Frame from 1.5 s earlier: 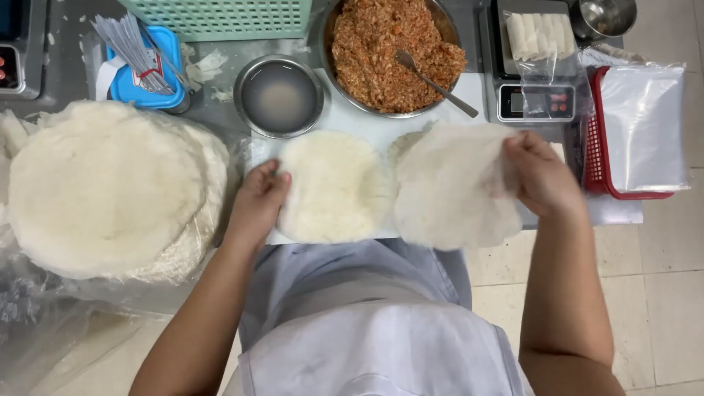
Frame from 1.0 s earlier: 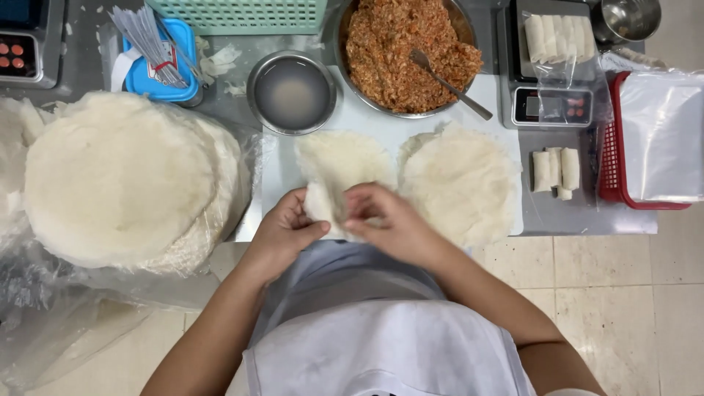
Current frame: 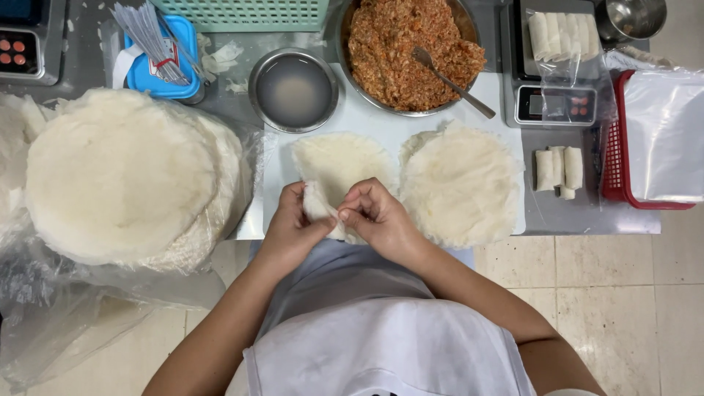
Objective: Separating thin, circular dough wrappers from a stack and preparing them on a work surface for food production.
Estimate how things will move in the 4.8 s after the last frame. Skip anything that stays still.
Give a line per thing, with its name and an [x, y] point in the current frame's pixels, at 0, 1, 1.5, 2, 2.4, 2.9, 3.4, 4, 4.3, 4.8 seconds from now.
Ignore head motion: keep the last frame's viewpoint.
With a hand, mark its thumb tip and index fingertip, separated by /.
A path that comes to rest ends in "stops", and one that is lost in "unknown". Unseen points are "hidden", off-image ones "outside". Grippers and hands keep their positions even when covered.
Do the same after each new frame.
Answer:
small stack of round dough wrappers: [341, 179] [343, 179] [343, 180] [341, 180] [341, 180] [340, 181] [341, 179] [337, 190] [336, 194] [333, 198]
left hand: [331, 224]/[311, 192] [325, 226]/[302, 185] [324, 228]/[301, 188] [325, 226]/[299, 189] [322, 229]/[302, 188] [320, 228]/[300, 186] [328, 221]/[304, 183] [305, 235]/[290, 192] [311, 208]/[300, 192] [317, 207]/[316, 194]
right hand: [340, 217]/[346, 200] [340, 227]/[344, 233] [341, 228]/[346, 227] [342, 223]/[347, 215] [338, 224]/[348, 222] [345, 213]/[355, 212] [331, 222]/[330, 206] [356, 196]/[350, 184] [350, 203]/[346, 192] [334, 201]/[338, 187]

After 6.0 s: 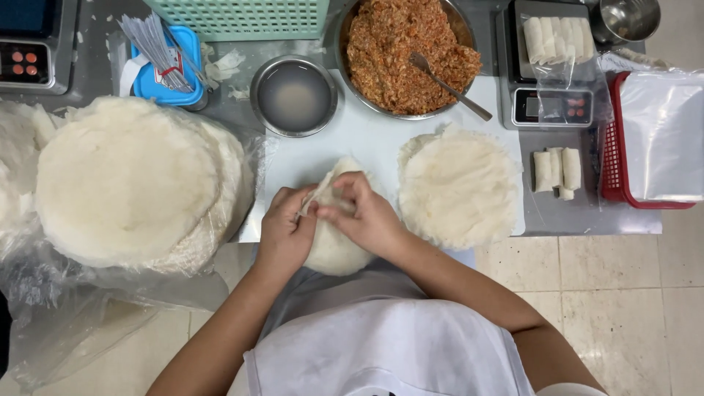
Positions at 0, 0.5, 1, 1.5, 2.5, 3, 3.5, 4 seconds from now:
small stack of round dough wrappers: [337, 222] [343, 221] [345, 228] [339, 208] [351, 196] [343, 191] stops
thin round dough wrapper: hidden hidden hidden hidden [488, 186] [462, 188] stops
left hand: [313, 201]/[320, 187] [307, 191]/[315, 179] [318, 198]/[326, 182] [292, 192]/[296, 177] [302, 162]/[307, 154] [311, 235]/[304, 214] [338, 230]/[325, 199] [332, 230]/[320, 199]
right hand: [319, 213]/[336, 186] [362, 191]/[348, 175] [333, 212]/[347, 173] [379, 163]/[389, 165] [557, 148]/[551, 139] [525, 153]/[536, 156] [352, 211]/[353, 202] [335, 214]/[344, 185]

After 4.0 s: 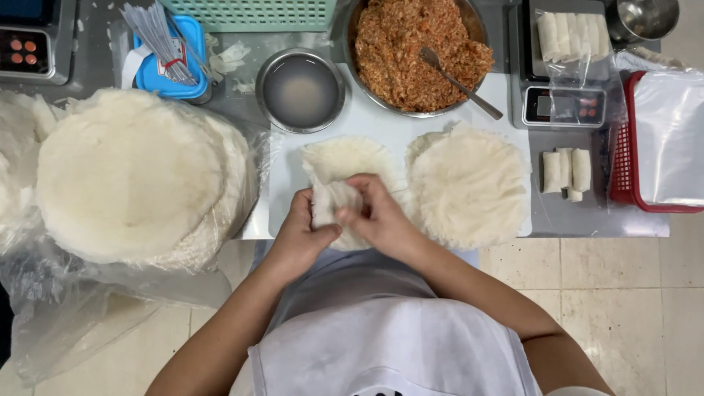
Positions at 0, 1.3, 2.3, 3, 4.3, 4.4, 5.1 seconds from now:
small stack of round dough wrappers: [349, 187] [350, 205] [356, 218] [344, 200] [351, 189] [350, 186] [351, 179]
thin round dough wrapper: hidden hidden hidden [378, 188] [467, 190] [463, 186] [470, 189]
left hand: [337, 229]/[325, 197] [326, 197]/[329, 186] [333, 197]/[339, 188] [326, 188]/[339, 179] [305, 181]/[306, 184] [311, 208]/[309, 196] [340, 223]/[331, 189]
right hand: [340, 213]/[350, 184] [346, 197]/[337, 186] [359, 183]/[357, 175] [402, 166]/[399, 164] [511, 150]/[513, 150] [516, 149]/[529, 143] [359, 219]/[359, 200]

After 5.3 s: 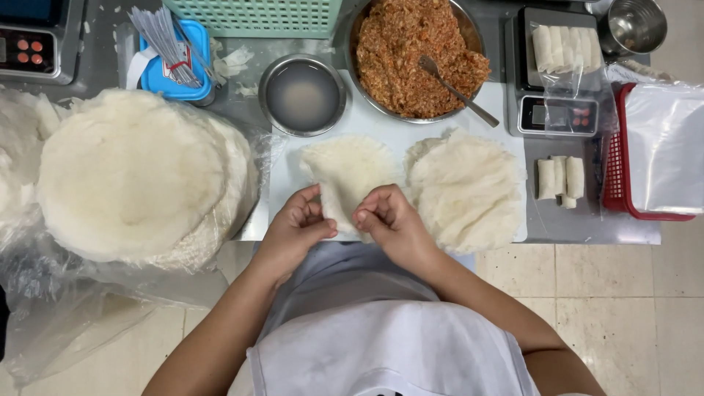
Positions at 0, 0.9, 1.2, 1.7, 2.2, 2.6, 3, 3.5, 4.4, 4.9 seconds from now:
small stack of round dough wrappers: [350, 181] [345, 185] [347, 181] [338, 192] [339, 201] [348, 208] [354, 203] [352, 215] [356, 227] [361, 224]
left hand: [337, 225]/[324, 190] [326, 234]/[316, 211] [328, 229]/[321, 201] [331, 233]/[312, 204] [304, 237]/[307, 199] [317, 211]/[319, 198] [336, 210]/[326, 190] [326, 209]/[332, 190] [328, 209]/[330, 190] [337, 209]/[336, 188]
right hand: [361, 214]/[366, 202] [344, 244]/[339, 221] [336, 234]/[340, 209] [367, 196]/[366, 189] [354, 189]/[349, 179] [351, 203]/[350, 190] [343, 206]/[335, 189] [337, 204]/[350, 195] [334, 202]/[342, 184] [346, 196]/[353, 176]

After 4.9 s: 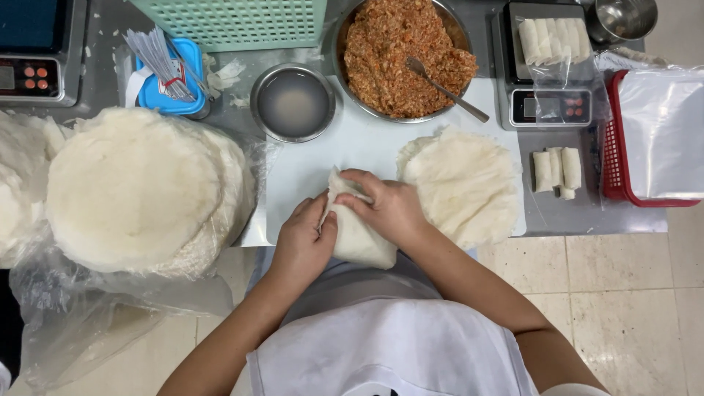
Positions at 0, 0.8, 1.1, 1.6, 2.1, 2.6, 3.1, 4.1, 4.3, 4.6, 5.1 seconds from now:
small stack of round dough wrappers: [356, 225] [356, 230] [358, 226] [360, 223] [354, 203] [315, 224] [340, 200] [337, 202] [338, 200] [337, 190] [334, 189]
thin round dough wrapper: hidden hidden hidden hidden [432, 182] [485, 188] [458, 191] stops
left hand: [331, 212]/[330, 191] [334, 217]/[329, 185] [342, 227]/[335, 184] [335, 226]/[332, 183] [312, 219]/[306, 179] [314, 183]/[332, 166] [314, 193]/[300, 175] [310, 237]/[309, 217] [315, 251]/[316, 235] [322, 244]/[320, 226] [326, 238]/[306, 212]
right hand: [340, 198]/[346, 178] [340, 207]/[345, 180] [353, 184]/[354, 180] [358, 181]/[363, 176] [472, 124]/[479, 129] [529, 149]/[525, 140] [511, 154]/[519, 149] [482, 228]/[475, 221] [404, 226]/[387, 217] [326, 248]/[324, 232] [332, 235]/[323, 233]

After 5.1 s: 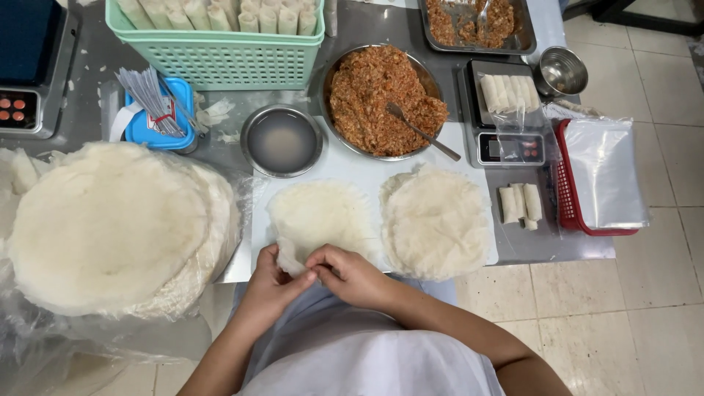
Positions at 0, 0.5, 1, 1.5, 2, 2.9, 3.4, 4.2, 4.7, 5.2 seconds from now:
small stack of round dough wrappers: [320, 223] [321, 224] [321, 223] [320, 221] [322, 222] [327, 238] [331, 239] [326, 246] [327, 246] [324, 240]
left hand: [312, 273]/[291, 246] [314, 265]/[291, 243] [306, 265]/[290, 241] [303, 264]/[283, 238] [315, 261]/[299, 235] [290, 250]/[292, 235] [303, 241]/[308, 236] [298, 235]/[301, 221] [302, 232]/[307, 222] [295, 218]/[298, 210]
right hand: [318, 269]/[309, 267] [314, 268]/[309, 250] [320, 267]/[310, 248] [328, 254]/[325, 240] [315, 259]/[316, 235] [329, 227]/[326, 221] [314, 246]/[318, 233] [332, 221]/[326, 214] [324, 226]/[319, 214] [331, 212]/[326, 205]

